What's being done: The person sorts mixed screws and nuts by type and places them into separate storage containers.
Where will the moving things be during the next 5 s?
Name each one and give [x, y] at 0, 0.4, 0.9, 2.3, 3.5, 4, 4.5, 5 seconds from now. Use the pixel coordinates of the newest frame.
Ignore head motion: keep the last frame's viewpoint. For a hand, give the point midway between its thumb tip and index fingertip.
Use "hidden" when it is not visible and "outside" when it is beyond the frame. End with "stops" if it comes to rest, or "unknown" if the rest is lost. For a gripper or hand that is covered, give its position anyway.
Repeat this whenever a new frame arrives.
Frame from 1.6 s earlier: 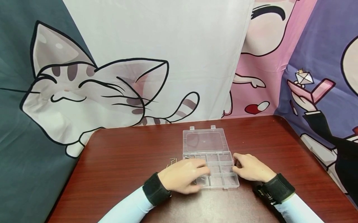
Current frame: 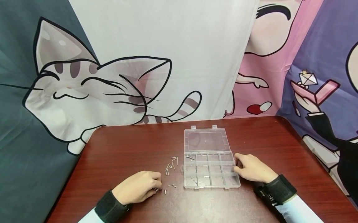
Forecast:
short silver screw: [157, 189] [158, 188] hidden hidden [202, 179] stops
left hand: [154, 191] [153, 189] [167, 182] [200, 177] [179, 186] [172, 188] [172, 187] [174, 186]

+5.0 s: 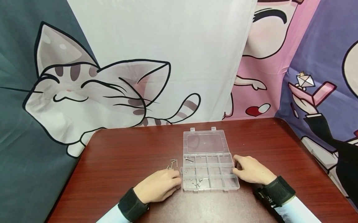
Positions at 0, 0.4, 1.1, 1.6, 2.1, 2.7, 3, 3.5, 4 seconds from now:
short silver screw: [177, 188] hidden hidden hidden hidden [205, 183] stops
left hand: [173, 188] [177, 182] [197, 179] [202, 182] [210, 186] [196, 184] [175, 183] [157, 192] [161, 194]

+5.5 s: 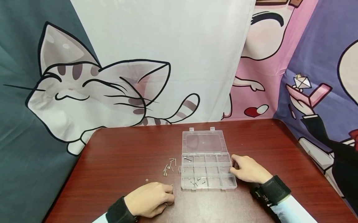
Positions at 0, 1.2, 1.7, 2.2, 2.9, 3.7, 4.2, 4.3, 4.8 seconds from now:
short silver screw: [167, 204] [201, 181] [202, 180] [206, 180] stops
short silver screw: [166, 174] [166, 174] [166, 174] [166, 174] [166, 174] [166, 174] [166, 173] [167, 173] [173, 170]
left hand: [163, 205] [194, 179] [196, 179] [201, 185] [175, 168] [163, 175] [162, 175] [162, 175] [170, 170]

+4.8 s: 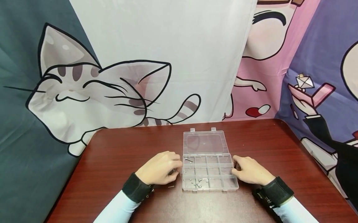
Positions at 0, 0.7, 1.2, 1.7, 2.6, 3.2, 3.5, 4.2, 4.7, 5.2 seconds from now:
short silver screw: [174, 172] [201, 179] hidden hidden hidden hidden hidden hidden hidden hidden
left hand: [171, 171] [197, 179] unknown

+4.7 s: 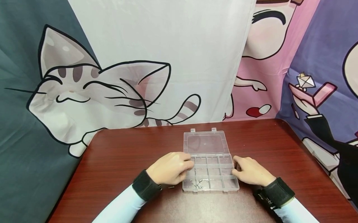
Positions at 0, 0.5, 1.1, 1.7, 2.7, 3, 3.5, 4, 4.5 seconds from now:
left hand: [180, 169] [204, 172] [182, 170] [152, 179] [143, 184] [146, 182] [169, 173] [192, 173] [197, 171]

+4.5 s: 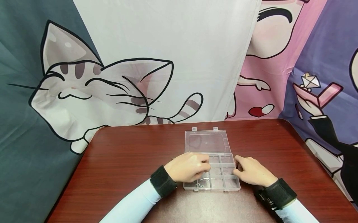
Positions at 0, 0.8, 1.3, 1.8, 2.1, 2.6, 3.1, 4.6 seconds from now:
small silver hex nut: hidden hidden hidden [170, 167] [172, 167] hidden hidden [200, 173]
left hand: [198, 171] [196, 171] [177, 168] [166, 168] [167, 167] [166, 167] [171, 163] [203, 173]

